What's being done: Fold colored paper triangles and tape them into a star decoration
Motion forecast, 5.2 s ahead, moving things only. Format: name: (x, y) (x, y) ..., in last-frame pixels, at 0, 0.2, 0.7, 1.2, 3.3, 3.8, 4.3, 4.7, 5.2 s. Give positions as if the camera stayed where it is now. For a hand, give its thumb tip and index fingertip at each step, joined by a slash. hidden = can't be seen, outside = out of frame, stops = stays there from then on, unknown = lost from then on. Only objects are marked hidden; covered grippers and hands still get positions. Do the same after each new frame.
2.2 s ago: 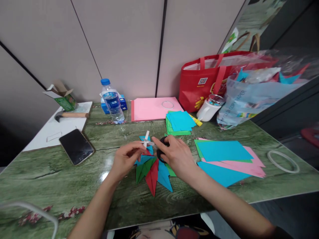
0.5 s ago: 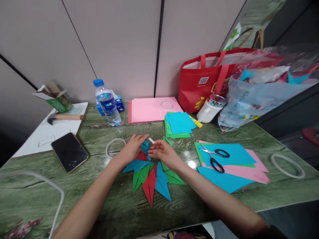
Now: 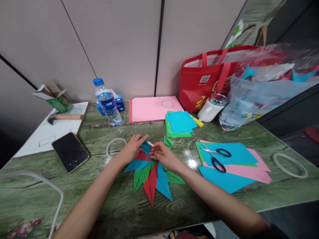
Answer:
small white tape strip: (150, 143) (150, 143) (146, 146) (145, 138) (146, 147) hidden hidden hidden hidden
left hand: (140, 148)/(149, 137) (141, 148)/(145, 146) (142, 150)/(145, 149) (142, 149)/(145, 147) (143, 150)/(145, 150) (142, 149)/(143, 151) stops
right hand: (152, 156)/(153, 148) (150, 154)/(153, 149) (146, 145)/(149, 147) (146, 136)/(148, 139) (146, 149)/(151, 151) (146, 146)/(145, 148) stops

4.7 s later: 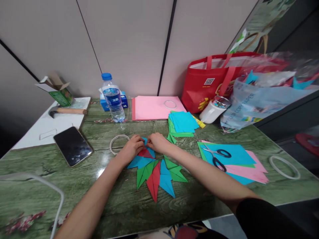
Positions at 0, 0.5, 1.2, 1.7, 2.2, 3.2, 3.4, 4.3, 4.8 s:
right hand: (148, 145)/(148, 145) (149, 144)/(148, 146) (149, 144)/(149, 145) (147, 144)/(148, 145) (148, 143)/(148, 145) (148, 144)/(147, 144) (148, 144)/(148, 143) (147, 144)/(147, 143) (179, 127)/(176, 126)

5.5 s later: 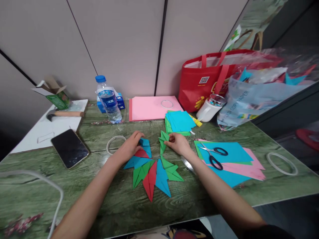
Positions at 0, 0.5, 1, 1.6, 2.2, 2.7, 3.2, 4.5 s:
green folded paper piece: (163, 141) (158, 140) (153, 144) stops
left hand: (140, 146)/(146, 138) (141, 146)/(144, 139) (142, 146)/(144, 143) (143, 147)/(145, 145) (144, 147)/(146, 143) (143, 146)/(145, 142) (144, 146)/(145, 141) (145, 143)/(147, 139)
right hand: (165, 143)/(168, 138) (159, 143)/(162, 133) (155, 144)/(154, 142) (154, 144)/(156, 140) stops

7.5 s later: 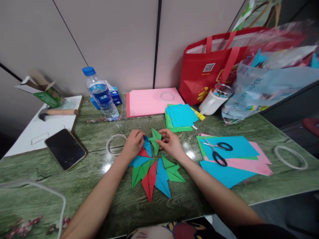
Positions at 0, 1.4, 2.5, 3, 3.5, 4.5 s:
right hand: (157, 141)/(159, 134) (158, 138)/(155, 131) (157, 138)/(154, 132) (158, 139)/(155, 132) (158, 139)/(153, 133) (155, 141)/(159, 135)

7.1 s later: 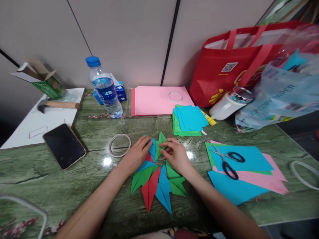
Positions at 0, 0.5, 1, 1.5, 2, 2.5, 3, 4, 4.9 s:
left hand: (146, 149)/(155, 142) (147, 150)/(154, 143) (147, 146)/(152, 141) (148, 141)/(154, 141) (145, 147)/(151, 143) (145, 148)/(148, 144) (144, 149)/(149, 144) (148, 145)/(145, 141) (150, 142)/(151, 143)

